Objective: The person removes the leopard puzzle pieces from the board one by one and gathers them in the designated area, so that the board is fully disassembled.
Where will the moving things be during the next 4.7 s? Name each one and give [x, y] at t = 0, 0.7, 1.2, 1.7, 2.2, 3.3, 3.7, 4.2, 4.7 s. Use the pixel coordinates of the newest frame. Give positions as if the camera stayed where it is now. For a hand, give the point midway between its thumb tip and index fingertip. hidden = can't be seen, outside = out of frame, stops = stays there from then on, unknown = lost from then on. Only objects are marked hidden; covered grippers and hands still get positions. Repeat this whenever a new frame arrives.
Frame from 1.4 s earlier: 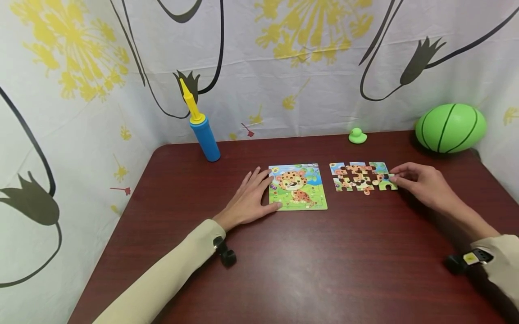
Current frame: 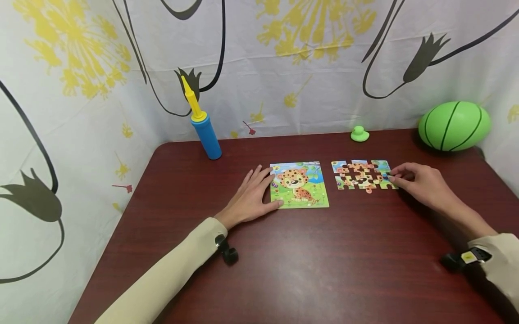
right hand: [395, 177] [395, 177] [395, 176] [384, 168] [352, 175] [311, 190] [301, 194] [297, 196] [296, 196]

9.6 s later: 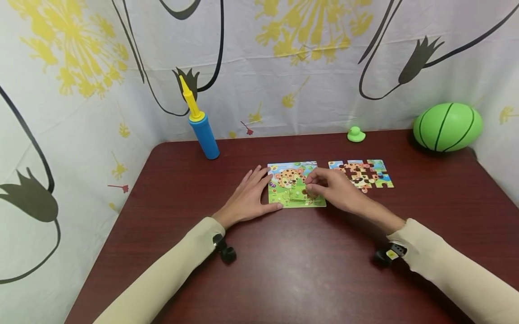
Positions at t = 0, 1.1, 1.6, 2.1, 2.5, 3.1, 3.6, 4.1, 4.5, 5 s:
green grass puzzle corner piece: [298, 192] [328, 192] [339, 195] [346, 195] [347, 198] [347, 198] [347, 198] [347, 199] stops
right hand: [311, 187] [342, 188] [352, 191] [359, 191] [360, 193] [359, 193] [358, 192] [358, 193] [358, 192] [351, 189]

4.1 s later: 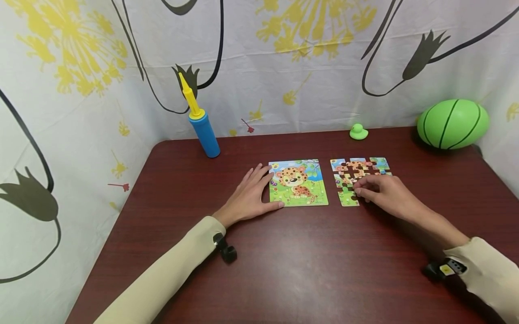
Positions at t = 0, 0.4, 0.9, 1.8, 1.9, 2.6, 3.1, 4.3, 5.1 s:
right hand: [361, 191] [360, 191] [353, 188] [317, 184] [313, 184] [304, 186] [305, 190] [306, 196] [307, 194]

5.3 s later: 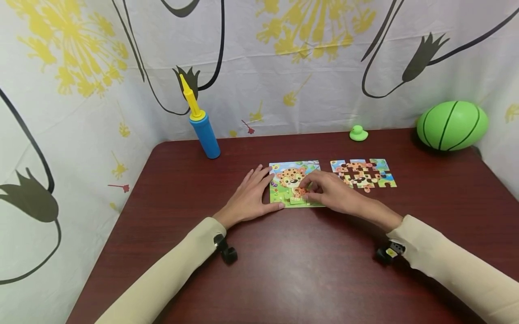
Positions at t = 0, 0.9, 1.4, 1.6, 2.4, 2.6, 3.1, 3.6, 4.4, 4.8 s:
puzzle edge piece with leopard body: [298, 194] [311, 190] [334, 184] [342, 184] [359, 189] [361, 191] [364, 192] [369, 193] [371, 196] [374, 197]
right hand: [306, 194] [320, 187] [345, 181] [353, 181] [370, 185] [371, 187] [375, 188] [379, 188] [382, 191] [382, 191]

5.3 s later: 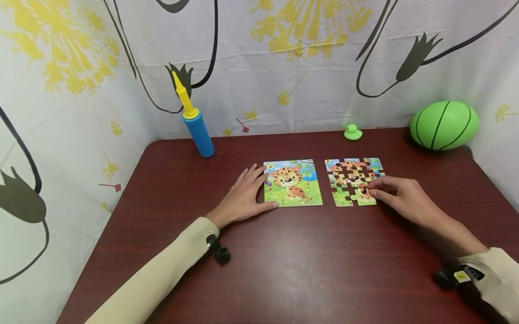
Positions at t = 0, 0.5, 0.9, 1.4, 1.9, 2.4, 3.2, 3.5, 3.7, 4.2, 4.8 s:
right hand: [374, 190] [373, 191] [373, 192] [370, 190] [355, 188] [341, 187] [316, 194] stops

